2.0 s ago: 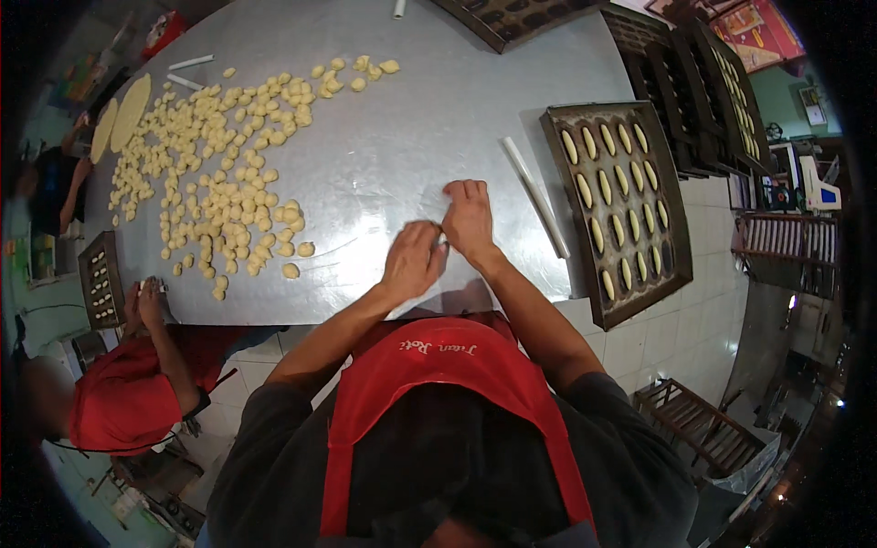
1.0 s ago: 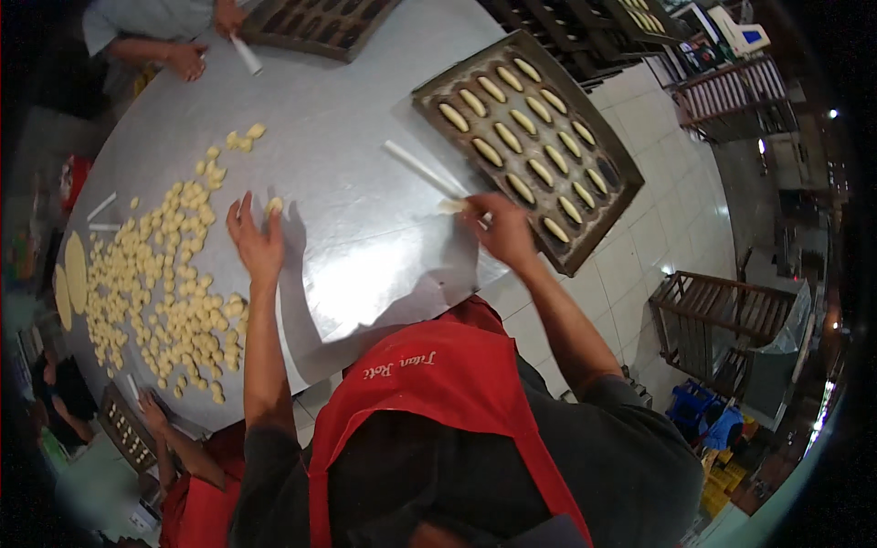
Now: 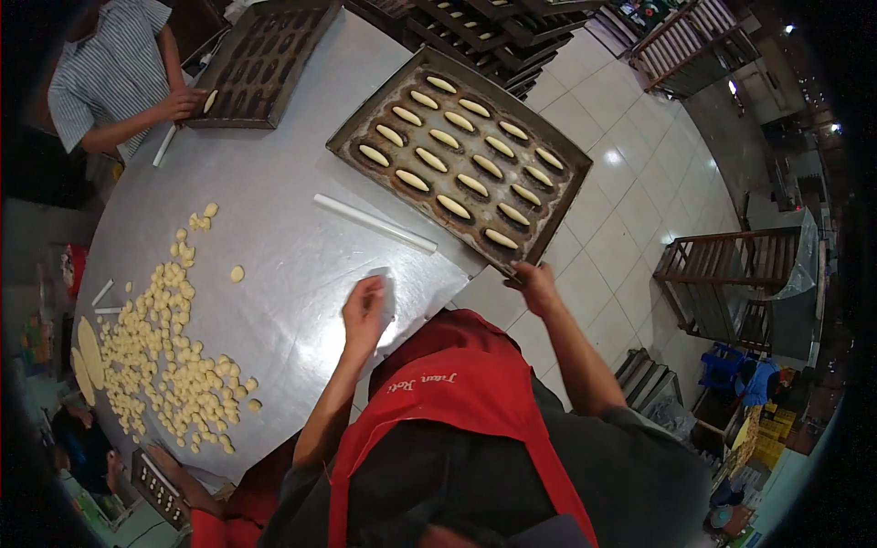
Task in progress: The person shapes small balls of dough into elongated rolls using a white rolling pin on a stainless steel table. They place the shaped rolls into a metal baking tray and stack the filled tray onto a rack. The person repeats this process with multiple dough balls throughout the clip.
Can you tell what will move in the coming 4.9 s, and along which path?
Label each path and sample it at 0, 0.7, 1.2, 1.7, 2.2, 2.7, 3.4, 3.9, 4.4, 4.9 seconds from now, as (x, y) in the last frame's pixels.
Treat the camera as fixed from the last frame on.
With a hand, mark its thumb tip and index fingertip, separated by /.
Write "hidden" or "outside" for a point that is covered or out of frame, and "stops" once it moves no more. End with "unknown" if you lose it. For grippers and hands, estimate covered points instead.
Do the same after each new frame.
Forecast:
metal baking tray: (459, 159) (597, 127) outside outside outside outside outside stops
dough piece: (550, 159) (634, 95) outside outside stops
left hand: (380, 292)/(381, 280) (547, 192)/(544, 172) outside outside (516, 10)/(498, 11) (528, 38)/(513, 38) (587, 44)/(572, 57) (604, 53)/(590, 67) (615, 58)/(597, 69) (657, 102)/(645, 105)
right hand: (514, 263)/(512, 255) (682, 216)/(660, 198) (676, 162)/(660, 152) (647, 164)/(640, 169) (603, 56)/(599, 63) outside outside outside outside unknown

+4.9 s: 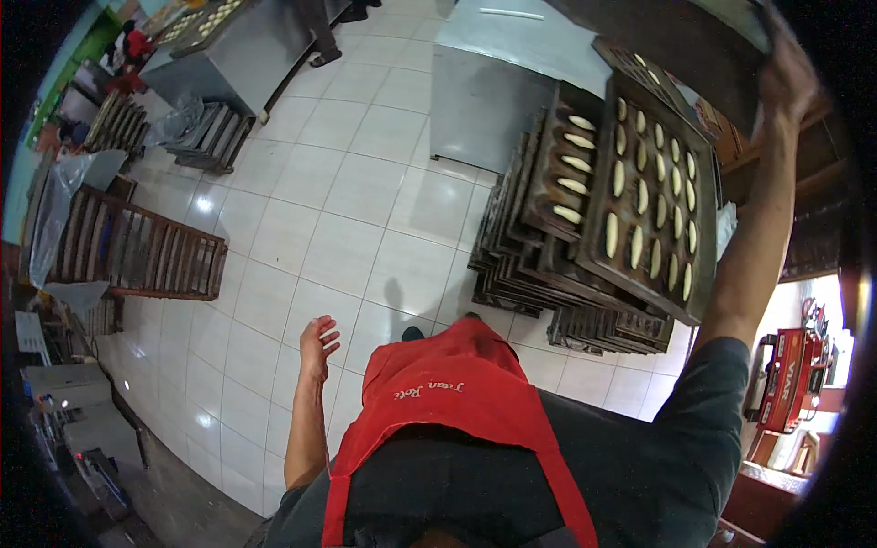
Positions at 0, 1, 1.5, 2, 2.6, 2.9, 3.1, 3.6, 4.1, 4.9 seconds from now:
white rolling pin: (511, 14) (511, 14) (511, 14) (515, 20) (508, 11) (512, 2) outside outside outside outside
metal baking tray: (671, 34) (489, 20) (492, 20) (508, 21) stops
dough piece: hidden hidden hidden outside outside outside outside outside outside (527, 1)
left hand: (315, 318)/(329, 316) (282, 230)/(288, 239) (287, 95)/(288, 101) outside outside (507, 6)/(514, 7) (495, 5)/(508, 7) (504, 6)/(523, 6) (492, 4)/(510, 7) outside

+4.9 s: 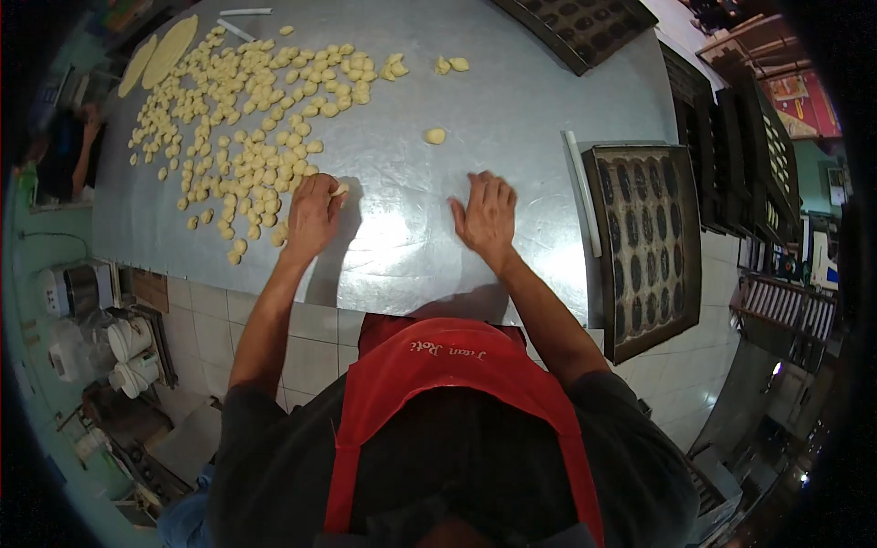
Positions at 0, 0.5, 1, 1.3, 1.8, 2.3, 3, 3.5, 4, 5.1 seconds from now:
white rolling pin: (585, 192) (585, 192) (582, 181) (521, 228) (533, 220) (569, 190) (569, 190) (569, 190) (569, 190) (514, 237)
dough piece: (552, 197) (593, 169) (608, 178) (608, 178) (608, 178) (608, 178) (608, 178) (608, 178) (601, 174) (608, 182)
dough piece: (338, 189) (419, 231) (495, 220) (492, 221) (489, 225) (484, 240) (481, 242) (633, 182) stops
dough piece: hidden hidden hidden hidden (333, 202) (333, 202) (374, 222) (426, 248) (436, 255) (487, 227)
left hand: (339, 197)/(335, 184) (422, 229)/(417, 221) (488, 228)/(492, 207) (482, 212)/(478, 173) (483, 268)/(486, 235) (477, 262)/(479, 240) (378, 227)/(374, 214) (425, 251)/(417, 227) (438, 255)/(434, 239) (478, 274)/(481, 241)
right hand: (454, 209)/(472, 176) (594, 190)/(603, 182) (558, 198)/(568, 180) (505, 229)/(503, 209) (519, 229)/(523, 213) (486, 224)/(487, 213) (477, 250)/(484, 226) (637, 181)/(650, 174) (595, 171)/(603, 163) (508, 245)/(515, 227)

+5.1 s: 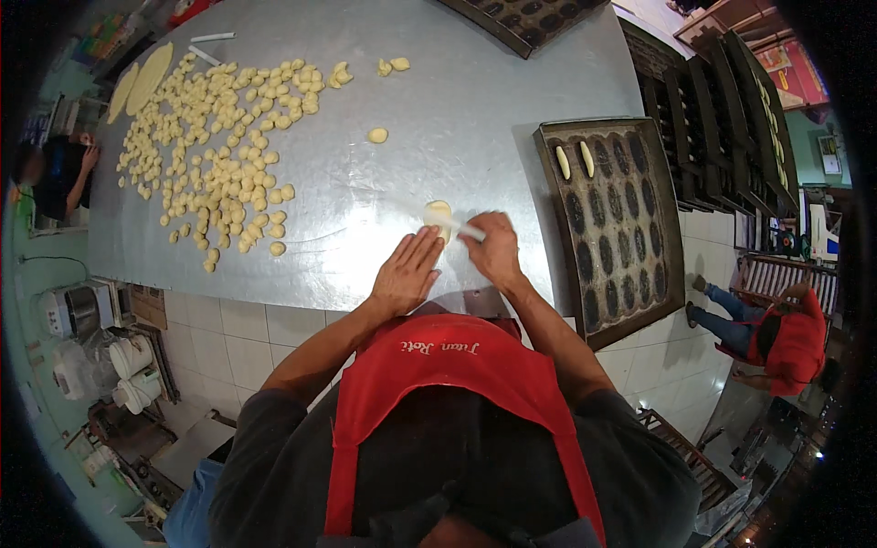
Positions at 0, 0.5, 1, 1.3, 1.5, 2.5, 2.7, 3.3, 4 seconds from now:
white rolling pin: (449, 223) (513, 148) (513, 148) (513, 148) (513, 148) (451, 210) (443, 226) (491, 164) (491, 164)
dough piece: (377, 134) (377, 134) (377, 134) (380, 153) (368, 194) (437, 212) (438, 212) (439, 229) hidden
dough piece: (437, 219) (435, 236) (434, 238) (434, 240) (508, 176) (607, 155) stops
dough piece: hidden hidden hidden hidden hidden (286, 195) (286, 195) (286, 195) (321, 200)
left hand: (435, 268)/(436, 235) (432, 270)/(433, 246) (368, 154)/(364, 138) (386, 156)/(383, 143) (370, 199)/(365, 186) (421, 190)/(409, 150) (423, 214)/(412, 176) (439, 266)/(438, 237) (326, 207)/(319, 192)
right hand: (465, 236)/(470, 218) (452, 241)/(445, 228) (401, 221)/(416, 178) (432, 249)/(434, 221) (518, 184)/(518, 176) (451, 205)/(447, 187) (446, 230)/(453, 209) (455, 253)/(446, 235) (405, 224)/(413, 194)

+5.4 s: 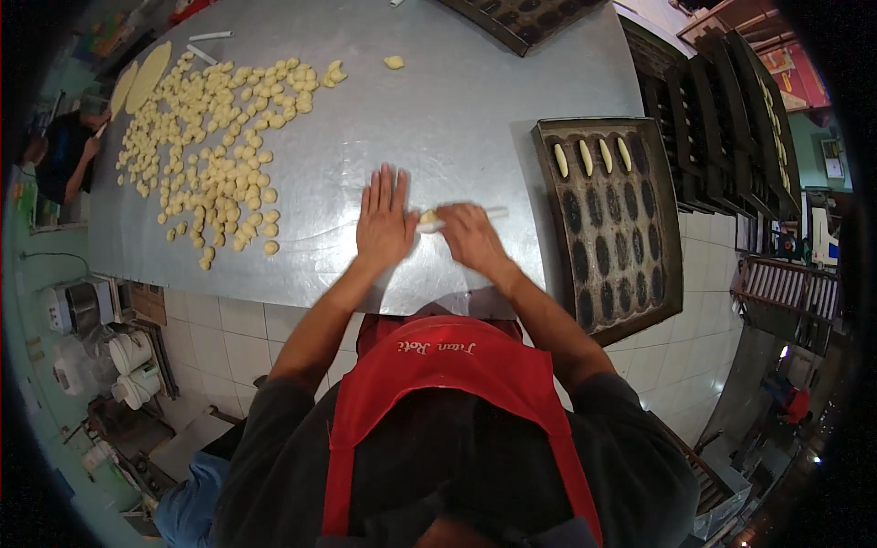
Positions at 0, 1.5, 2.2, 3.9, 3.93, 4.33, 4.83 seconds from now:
white rolling pin: (444, 222) (508, 177) stops
dough piece: (428, 218) hidden (691, 135) (638, 152) stops
dough piece: (271, 216) (286, 215) (372, 233) (416, 234) (417, 234) (431, 222) (449, 207)
dough piece: (270, 247) (270, 247) (270, 247) (270, 247) (270, 247) (283, 246) (353, 232)
left hand: (414, 210)/(404, 171) (295, 216)/(288, 208) (378, 234)/(371, 229) (417, 257)/(418, 235) (416, 253)/(416, 234) (297, 245)/(285, 241) (363, 233)/(360, 228)
right hand: (444, 226)/(440, 209) (396, 215)/(410, 176) (670, 137)/(680, 140) (430, 215)/(424, 201) (425, 199)/(422, 187) (389, 201)/(410, 165) (468, 215)/(470, 203)

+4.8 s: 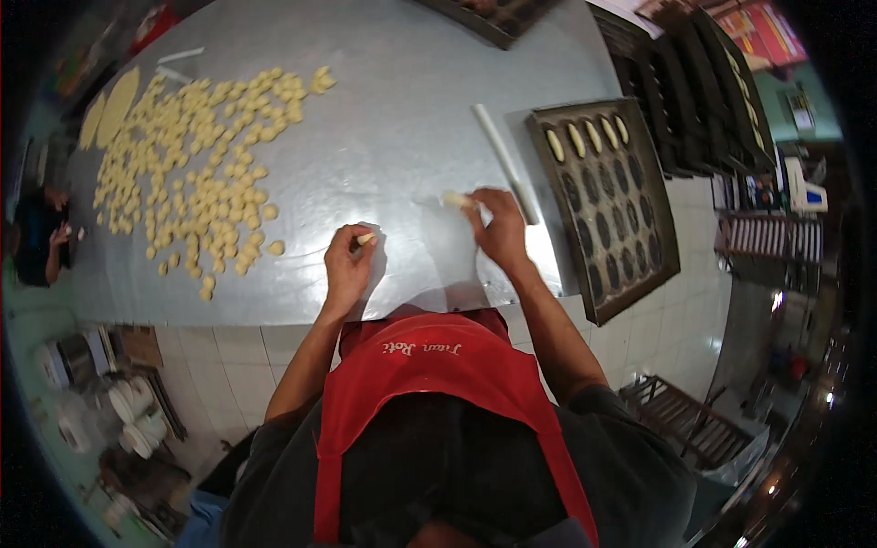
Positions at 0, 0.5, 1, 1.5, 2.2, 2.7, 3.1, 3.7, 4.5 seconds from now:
white rolling pin: (506, 162) (506, 162) (456, 203) (525, 161) (525, 161) (525, 161) (525, 161) (471, 219) (510, 169)
dough piece: (459, 201) (570, 190) stops
dough piece: (364, 238) (443, 218) (441, 210) (448, 216) (450, 225) (452, 230) (588, 181) stops
dough piece: hidden hidden hidden (272, 207) (268, 213) (355, 226) (404, 214) (455, 214) (450, 220)
left hand: (373, 238)/(368, 234) (439, 221)/(435, 198) (415, 177)/(398, 138) (445, 234)/(439, 204) (276, 216)/(263, 208) (361, 223)/(349, 213) (403, 215)/(399, 203) (436, 212)/(421, 170) (450, 258)/(444, 224)
right hand: (476, 207)/(478, 196) (524, 190)/(534, 172) (447, 200)/(447, 174) (460, 212)/(453, 185) (414, 246)/(425, 206) (467, 236)/(464, 225) (590, 194)/(600, 179) (458, 228)/(452, 209) (464, 246)/(450, 218)

